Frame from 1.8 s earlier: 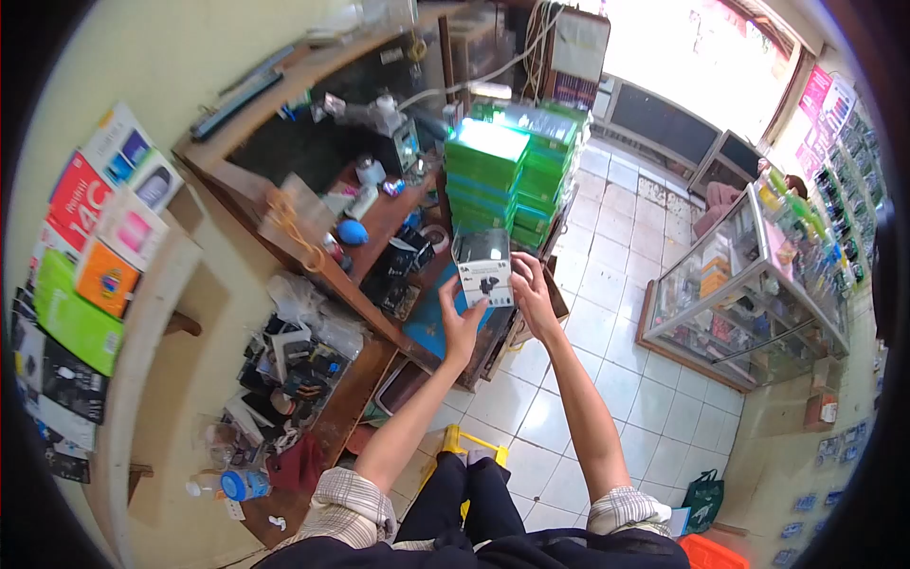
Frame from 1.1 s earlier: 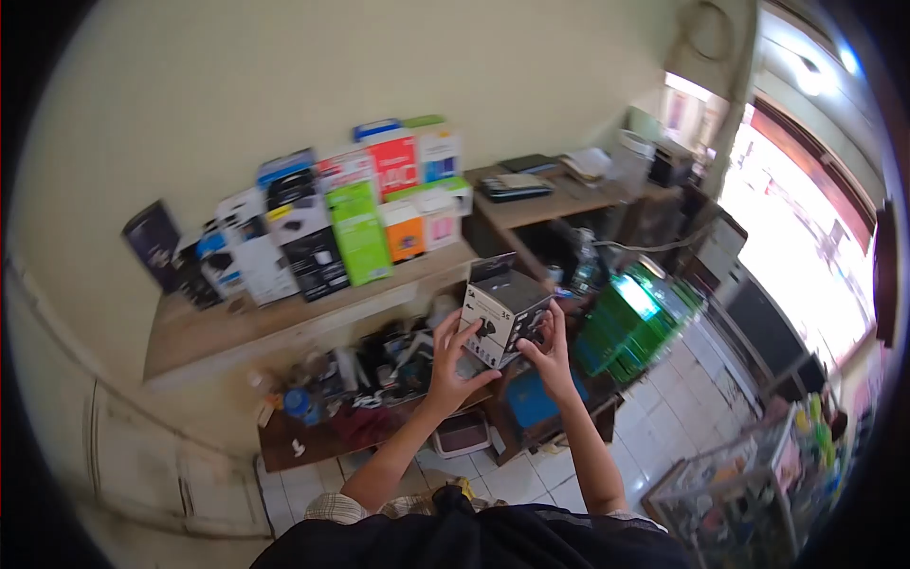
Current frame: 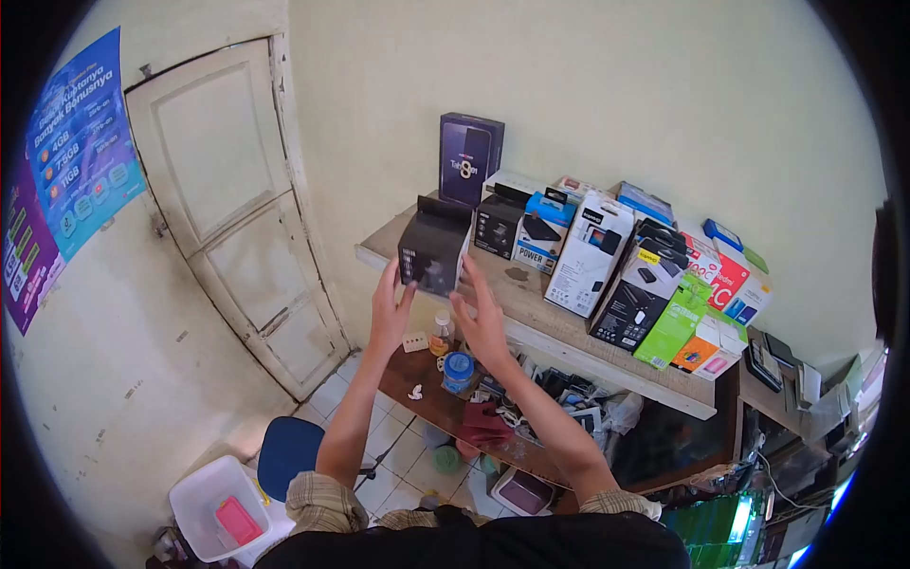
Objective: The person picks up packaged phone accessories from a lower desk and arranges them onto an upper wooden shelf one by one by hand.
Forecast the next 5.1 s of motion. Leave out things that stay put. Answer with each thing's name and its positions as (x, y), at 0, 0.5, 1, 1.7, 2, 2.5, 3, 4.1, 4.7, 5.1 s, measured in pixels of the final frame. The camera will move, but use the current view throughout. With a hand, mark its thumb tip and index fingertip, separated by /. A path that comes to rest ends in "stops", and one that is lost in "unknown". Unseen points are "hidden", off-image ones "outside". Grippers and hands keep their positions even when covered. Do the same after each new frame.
black and white accessory box: (434, 249) (445, 214) (451, 214) (464, 208) stops
black and white accessory box: hidden hidden hidden hidden hidden hidden hidden (661, 482) (674, 547) (696, 535)
left hand: (414, 282)/(400, 254) (428, 237)/(416, 207) (434, 231)/(424, 200) (449, 227)/(434, 196) (451, 347)/(453, 335) (440, 498)/(447, 496) (522, 531)/(528, 528) (649, 493)/(652, 478) (656, 555)/(668, 537) (677, 538)/(693, 515)
right hand: (454, 294)/(466, 257) (451, 240)/(466, 209) (439, 246)/(452, 222) (446, 250)/(464, 224) (484, 382)/(478, 369) outside outside (661, 490)/(665, 490) (662, 559)/(667, 563) (666, 562)/(686, 560)

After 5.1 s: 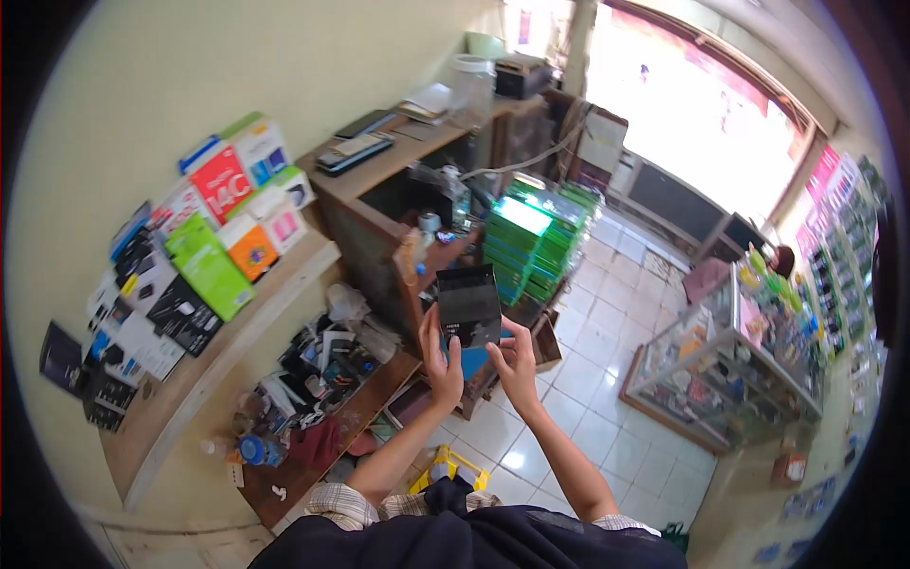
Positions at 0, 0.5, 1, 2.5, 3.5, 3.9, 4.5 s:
black and white accessory box: (468, 306) (299, 368) (169, 428) (129, 379) stops
left hand: (453, 335)/(433, 308) (298, 406)/(263, 378) (181, 459)/(157, 448) (257, 468)/(243, 459) (441, 411)/(437, 399) (451, 337)/(433, 328) (448, 327)/(428, 322)
right hand: (486, 347)/(500, 320) (344, 402)/(337, 379) (204, 444)/(181, 426) (280, 457)/(267, 456) (514, 400)/(516, 400) (452, 324)/(452, 317) (445, 315)/(447, 304)

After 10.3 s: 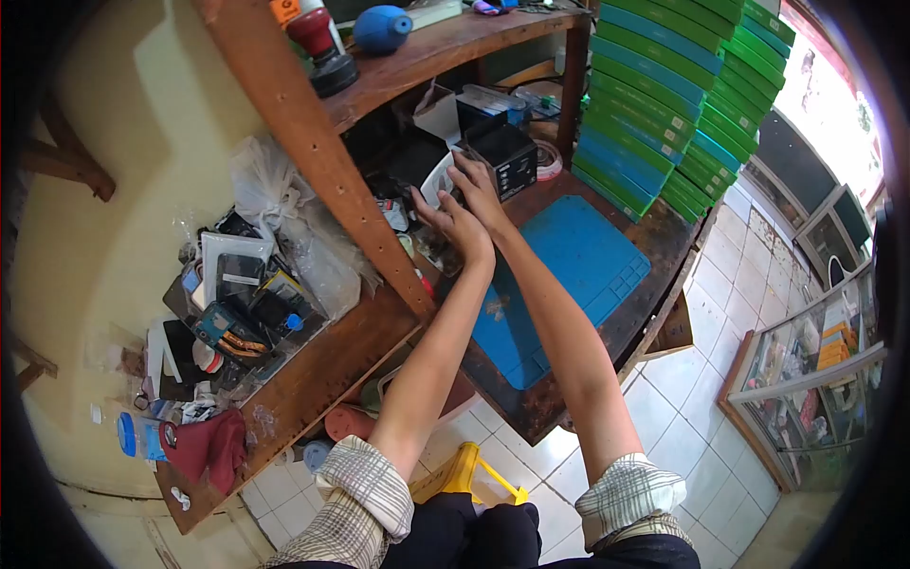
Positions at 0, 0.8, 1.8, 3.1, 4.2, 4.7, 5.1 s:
black and white accessory box: (424, 168) (736, 171) hidden hidden hidden hidden hidden
left hand: (437, 193)/(411, 188) (811, 341)/(827, 233) unknown
right hand: (447, 171)/(455, 149) (818, 183)/(785, 167) unknown

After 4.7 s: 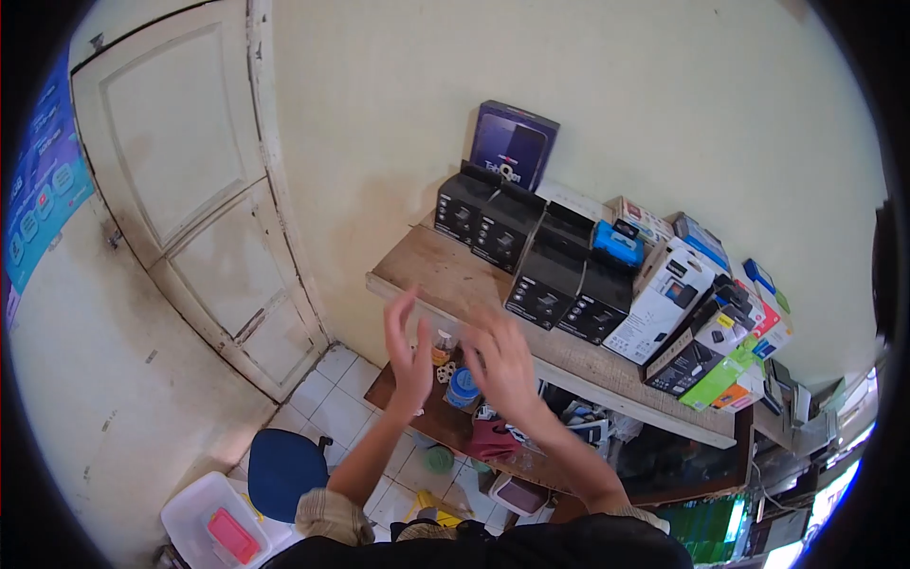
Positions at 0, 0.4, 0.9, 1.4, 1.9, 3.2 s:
black and white accessory box: (670, 504) (670, 504) (670, 504) (670, 504) (653, 495) (710, 565)
left hand: (427, 319)/(414, 291) (480, 502)/(484, 496) (498, 536)/(502, 529) (618, 535)/(623, 528) (637, 502)/(645, 489) (676, 565)/(683, 550)
right hand: (472, 350)/(470, 329) (550, 547)/(549, 541) outside (631, 553)/(632, 550) (653, 502)/(661, 502) outside

